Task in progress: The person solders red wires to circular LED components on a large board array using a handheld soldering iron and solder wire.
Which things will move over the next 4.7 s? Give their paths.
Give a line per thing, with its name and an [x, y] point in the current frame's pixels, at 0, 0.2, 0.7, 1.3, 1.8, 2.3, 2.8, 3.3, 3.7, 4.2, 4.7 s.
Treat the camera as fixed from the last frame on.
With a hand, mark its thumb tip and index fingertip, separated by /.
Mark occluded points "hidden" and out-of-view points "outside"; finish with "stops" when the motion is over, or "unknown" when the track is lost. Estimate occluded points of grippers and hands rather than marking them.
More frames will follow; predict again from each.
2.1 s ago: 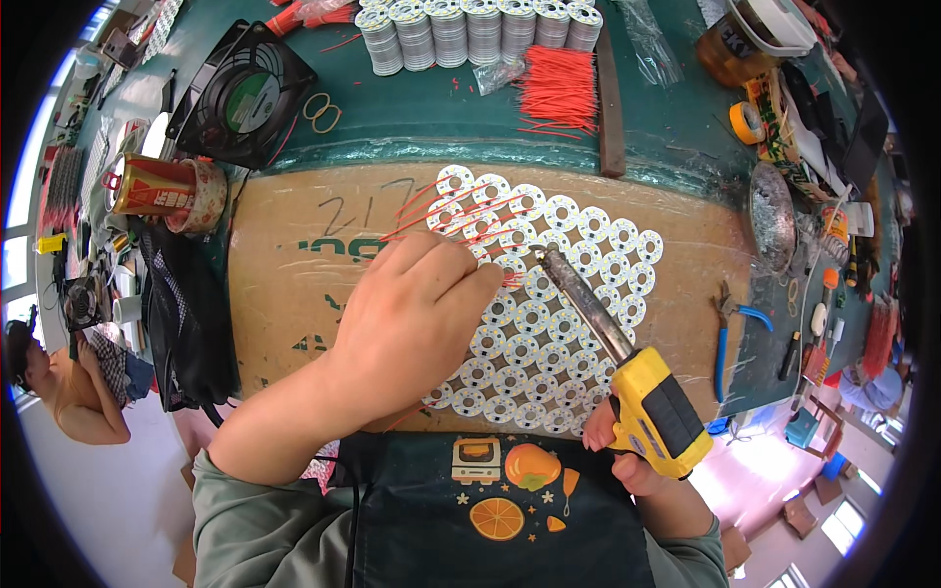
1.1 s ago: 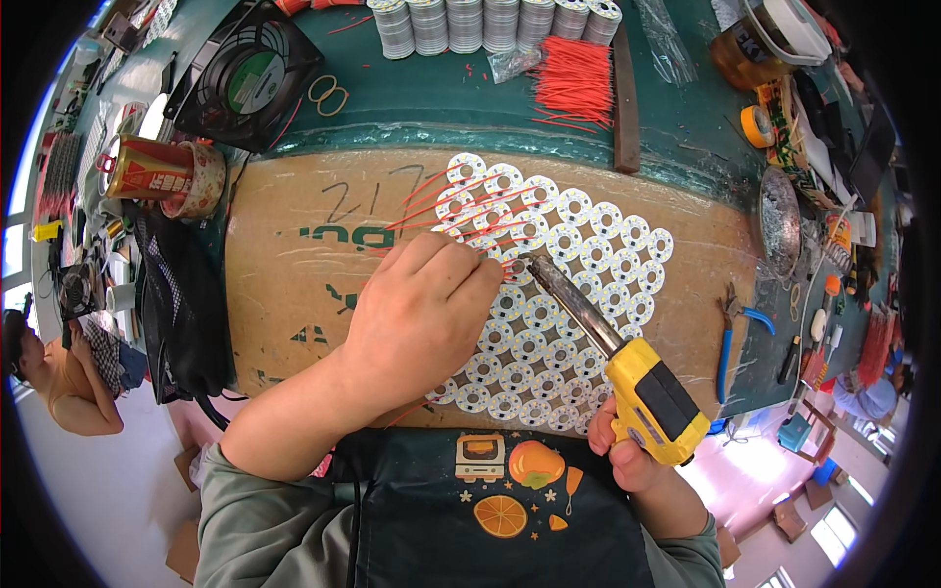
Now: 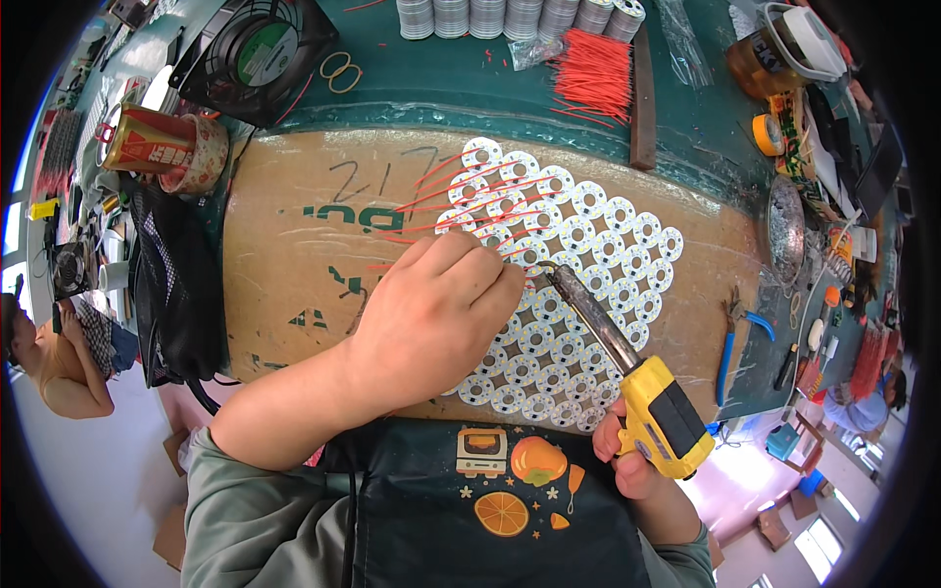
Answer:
yellow soldering gun: [648, 385] [649, 384] [648, 381] [692, 352] [701, 344] [661, 387] [640, 391] [637, 387] [649, 393] [645, 406] [637, 404]
few thin red wires: [528, 276] [528, 277] [527, 277] [527, 282] [521, 269] [520, 293] [512, 295] [511, 293] [513, 296] [521, 312] [523, 313]
left hand: [482, 303]/[516, 277] [488, 301]/[516, 277] [492, 299]/[515, 276] [491, 298]/[514, 275] [470, 274]/[500, 248] [467, 311]/[500, 287] [466, 316]/[497, 291] [469, 319]/[496, 293] [468, 315]/[498, 291] [477, 339]/[506, 313] [479, 335]/[506, 310]
right hand: [611, 459]/[612, 442] [610, 461]/[610, 428] [619, 465]/[609, 407] [697, 426]/[644, 376] [713, 413]/[658, 370] [639, 477]/[622, 392] [608, 484]/[600, 409] [614, 476]/[602, 426] [624, 479]/[610, 400] [618, 480]/[608, 430] [606, 469]/[607, 458]

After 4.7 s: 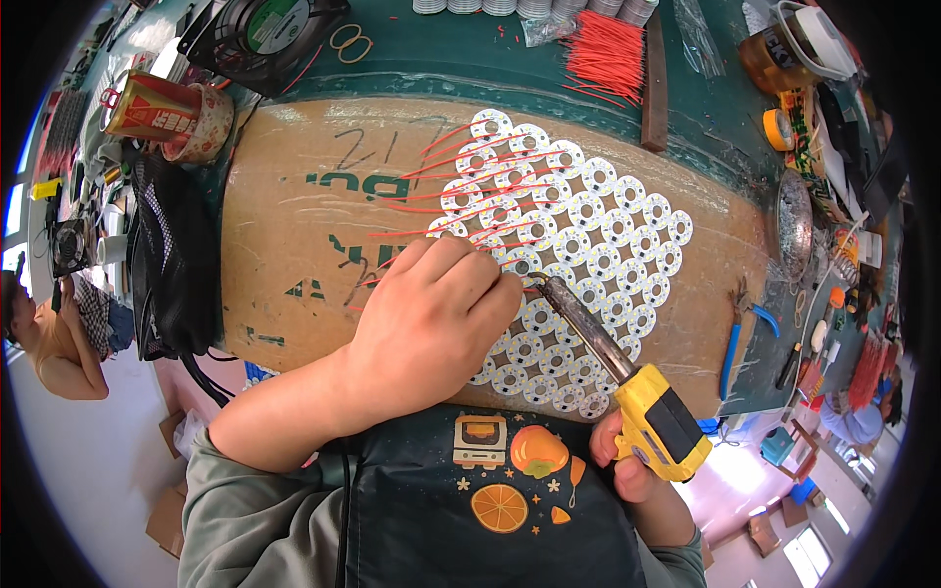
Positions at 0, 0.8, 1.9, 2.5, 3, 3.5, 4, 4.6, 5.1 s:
yellow soldering gun: [641, 392] [636, 411] [626, 404] [637, 410] [630, 417] [624, 415] [644, 416] [719, 345] [713, 341]
few thin red wires: [528, 290] [506, 303] [489, 302] [430, 347] [501, 318] [502, 315] hidden hidden hidden
left hand: [481, 312]/[511, 286] [456, 330]/[496, 303] [453, 322]/[483, 296] [409, 339]/[429, 313] [469, 346]/[494, 321] [472, 347]/[492, 319] [471, 343]/[492, 321] [579, 87]/[579, 81] [589, 47]/[585, 40]
right hand: [607, 459]/[608, 448] [602, 479]/[600, 454] [587, 473]/[592, 448] [602, 475]/[603, 454] [601, 480]/[601, 462] [591, 479]/[595, 462] [608, 480]/[605, 456] [695, 421]/[677, 345] [689, 424]/[671, 342]

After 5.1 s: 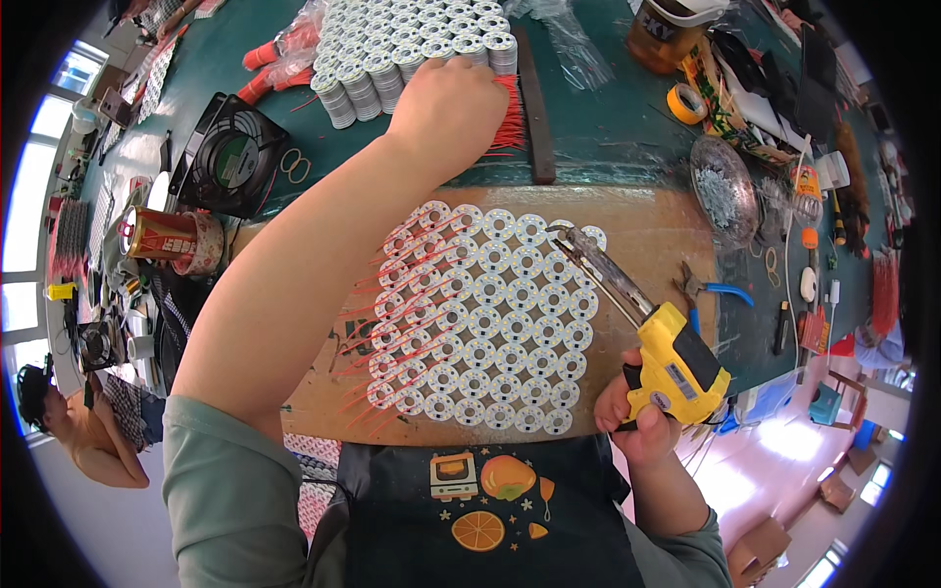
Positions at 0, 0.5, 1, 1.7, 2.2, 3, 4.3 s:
yellow soldering gun: [659, 332] [656, 327] [657, 322] [664, 321] [647, 357] [596, 445] [593, 442]
small bunch of red wires: [504, 97] [493, 95] [497, 94] [467, 119] [416, 346] [439, 397] [438, 397]
left hand: [478, 110]/[474, 105] [479, 111]/[473, 99] [480, 100]/[478, 91] [456, 135]/[448, 123] [398, 348]/[400, 329] [411, 413]/[420, 387] [412, 410]/[422, 384]
right hand: [649, 417]/[623, 346] [645, 412]/[619, 341] [646, 409]/[619, 339] [651, 404]/[625, 338] [631, 449]/[613, 368] [571, 507]/[576, 488] [565, 501]/[571, 485]

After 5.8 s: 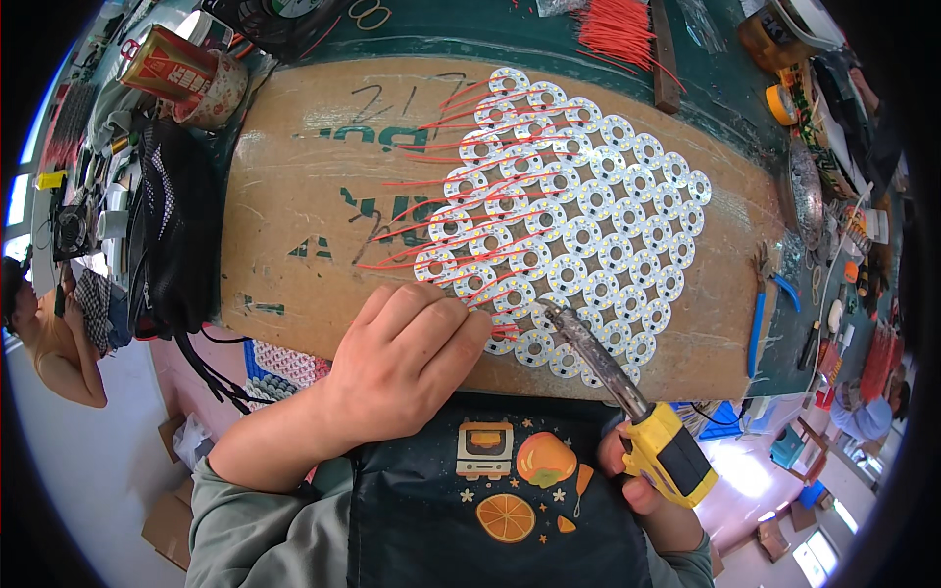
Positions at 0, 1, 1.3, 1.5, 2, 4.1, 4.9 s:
yellow soldering gun: [654, 426] [656, 395] [636, 411] [634, 410] [628, 406] [637, 420] [648, 420]
array of white circular LED boards: [566, 222] [549, 193] [547, 198] stops
small bunch of red wires: [497, 331] [483, 323] [477, 314] [478, 317] [478, 317] [479, 324] [497, 316]
left hand: [447, 345]/[480, 316] [441, 336]/[468, 298] [427, 334]/[460, 298] [429, 337]/[460, 299] [429, 337]/[459, 300] [436, 349]/[466, 319] [452, 348]/[490, 318]
right hand: [614, 489]/[615, 465] [622, 481]/[613, 448] [602, 482]/[603, 459] [598, 481]/[604, 462] [591, 474]/[601, 460] [604, 483]/[606, 467] [618, 484]/[615, 466]

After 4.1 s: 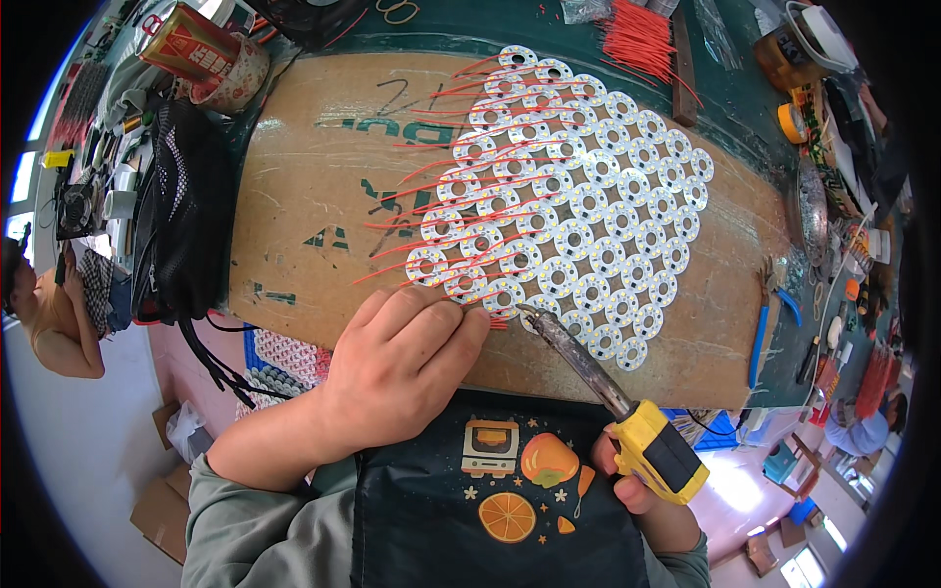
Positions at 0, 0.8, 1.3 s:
small bunch of red wires: [493, 322] [511, 315] [516, 315]
left hand: [448, 345]/[481, 316] [464, 345]/[505, 316] [469, 343]/[509, 316]

